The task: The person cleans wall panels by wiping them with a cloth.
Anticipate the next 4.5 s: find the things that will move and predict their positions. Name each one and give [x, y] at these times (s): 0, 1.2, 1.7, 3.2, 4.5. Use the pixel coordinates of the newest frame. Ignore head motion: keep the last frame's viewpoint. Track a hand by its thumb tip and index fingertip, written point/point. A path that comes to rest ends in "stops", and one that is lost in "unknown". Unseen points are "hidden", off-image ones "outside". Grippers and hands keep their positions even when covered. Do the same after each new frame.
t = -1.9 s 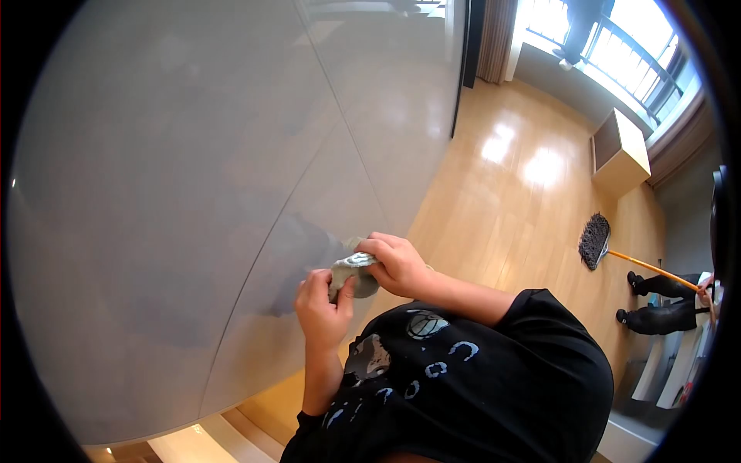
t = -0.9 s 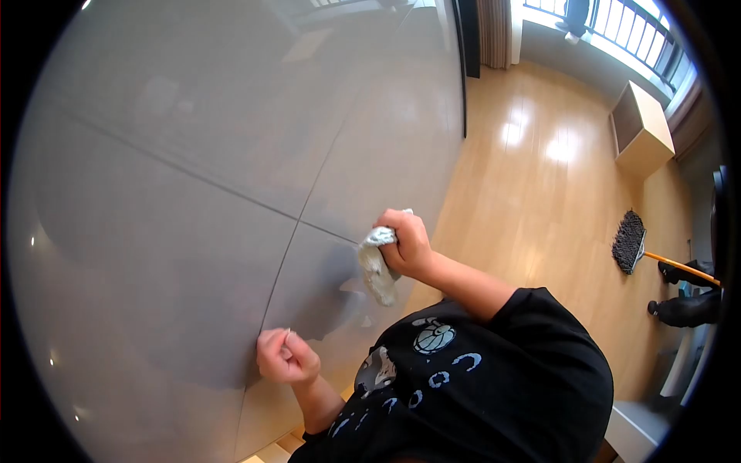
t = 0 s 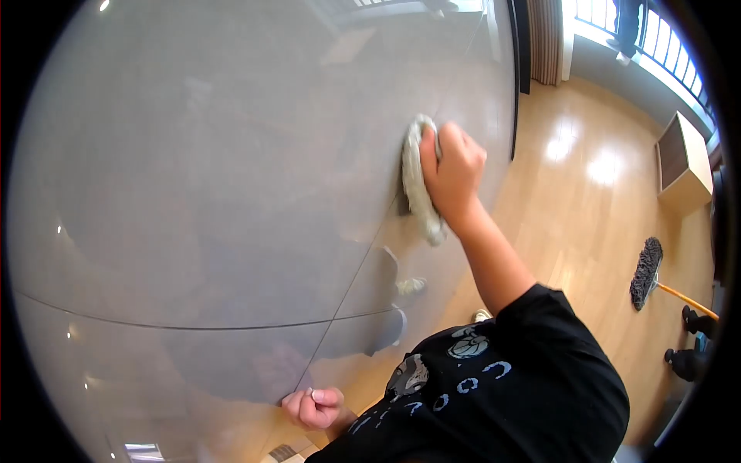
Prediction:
gray-green cleaning cloth: [418, 179] [376, 210] [367, 231] [275, 158] [288, 169]
right hand: [423, 132]/[445, 154] [379, 160]/[405, 186] [365, 179]/[391, 202] [226, 68]/[267, 72] [234, 73]/[282, 83]

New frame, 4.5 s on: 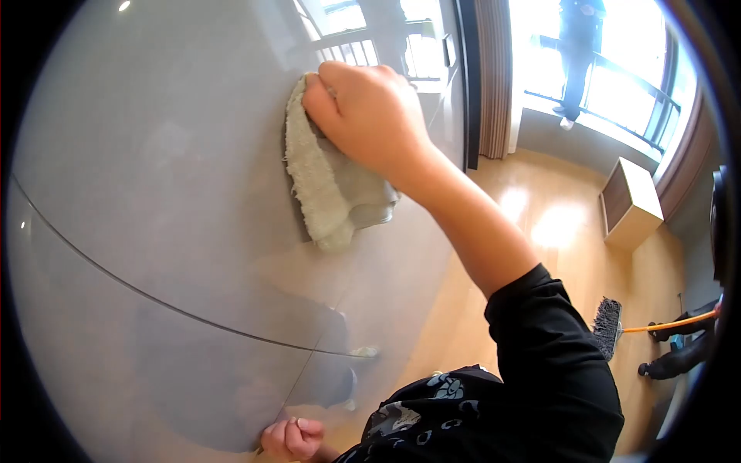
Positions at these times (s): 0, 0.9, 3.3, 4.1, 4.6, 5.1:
gray-green cleaning cloth: [328, 174] [324, 263] hidden [405, 167] [431, 64] hidden
left hand: [298, 420]/[294, 423] [285, 423]/[277, 420] unknown
right hand: [312, 85]/[339, 106] [332, 197]/[352, 221] unknown

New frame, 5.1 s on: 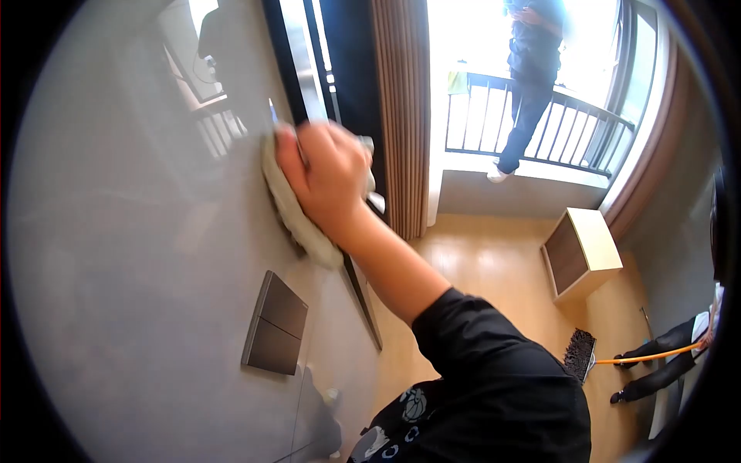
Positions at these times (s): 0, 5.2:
gray-green cleaning cloth: [295, 208] [316, 170]
left hand: outside/[287, 461] outside
right hand: [281, 138]/[309, 161] [282, 71]/[296, 81]

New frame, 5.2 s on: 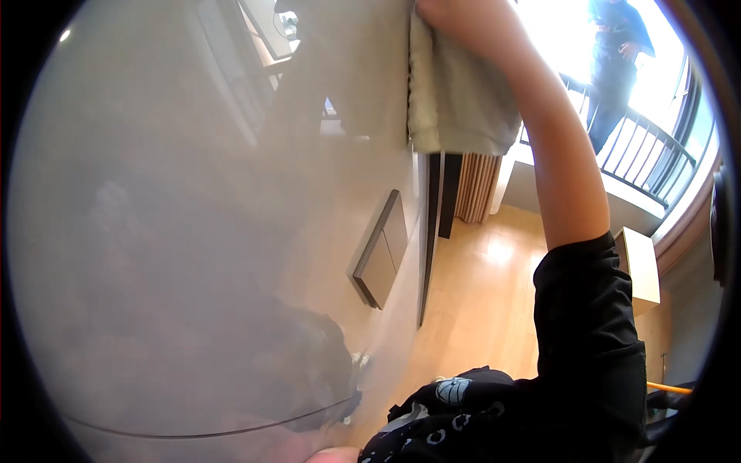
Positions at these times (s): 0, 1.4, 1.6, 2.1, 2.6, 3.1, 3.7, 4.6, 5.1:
gray-green cleaning cloth: [454, 93] [449, 360] [434, 374] [419, 411] [390, 378] [426, 360] [434, 384] [345, 446] outside
left hand: outside [252, 422]/[245, 429] [283, 416]/[278, 427] outside [344, 393]/[320, 376] [417, 369]/[412, 363] [428, 396]/[421, 390] [313, 444]/[310, 439] outside
right hand: outside/[442, 6] [447, 345]/[455, 345] [434, 358]/[441, 356] [412, 397]/[422, 394] [387, 356]/[392, 355] [427, 343]/[432, 341] [446, 378]/[443, 368] [374, 449]/[373, 438] [542, 405]/[546, 406]

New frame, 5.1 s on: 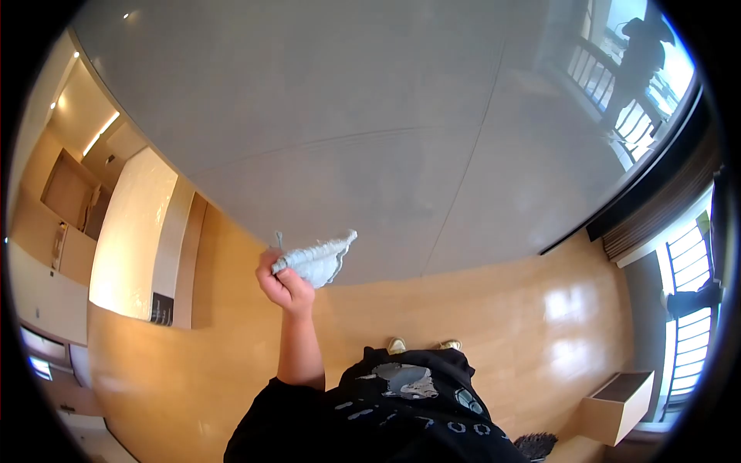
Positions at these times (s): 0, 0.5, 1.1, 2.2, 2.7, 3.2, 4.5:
gray-green cleaning cloth: [315, 260] [271, 165] [256, 66] [401, 133] [426, 70] [386, 84] [375, 191]
left hand: [280, 266]/[278, 254] [203, 129]/[204, 125] [267, 5]/[227, 11] [481, 157]/[471, 158] [551, 24]/outside [513, 17]/outside [372, 176]/[363, 177]
right hand: [481, 415]/[479, 419] [480, 392]/[479, 396] [467, 389]/[467, 394] [430, 360]/[434, 353] [431, 369]/[437, 365] [440, 376]/[442, 376] [496, 323]/[492, 326]

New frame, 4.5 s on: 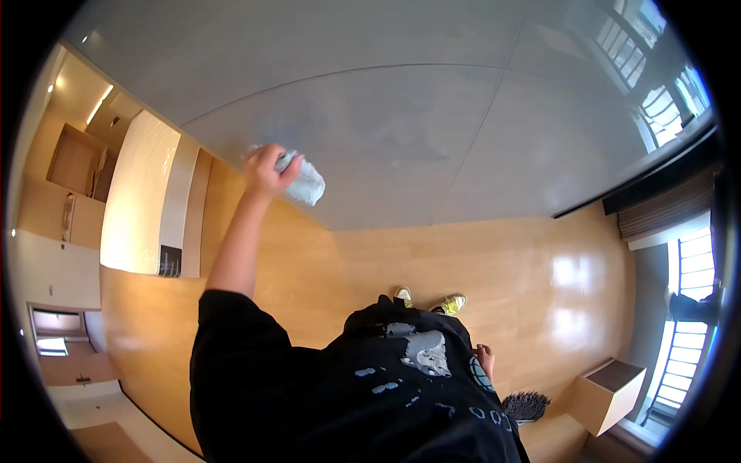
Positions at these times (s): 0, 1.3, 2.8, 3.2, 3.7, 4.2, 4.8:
gray-green cleaning cloth: [300, 179] [333, 236] [467, 286] [524, 248] [564, 246] stops
left hand: [297, 156]/[282, 159] [270, 224]/[264, 205] [472, 306]/[461, 277] [241, 269]/[216, 257] [241, 238]/[212, 242] [228, 234]/[195, 250] [208, 263]/[173, 266]
right hand: [480, 344]/[475, 345] [475, 314]/[476, 315] [462, 283]/[464, 270] [527, 245]/[537, 238] [580, 233]/[573, 254] [571, 228]/[568, 250] [572, 239]/[567, 267]

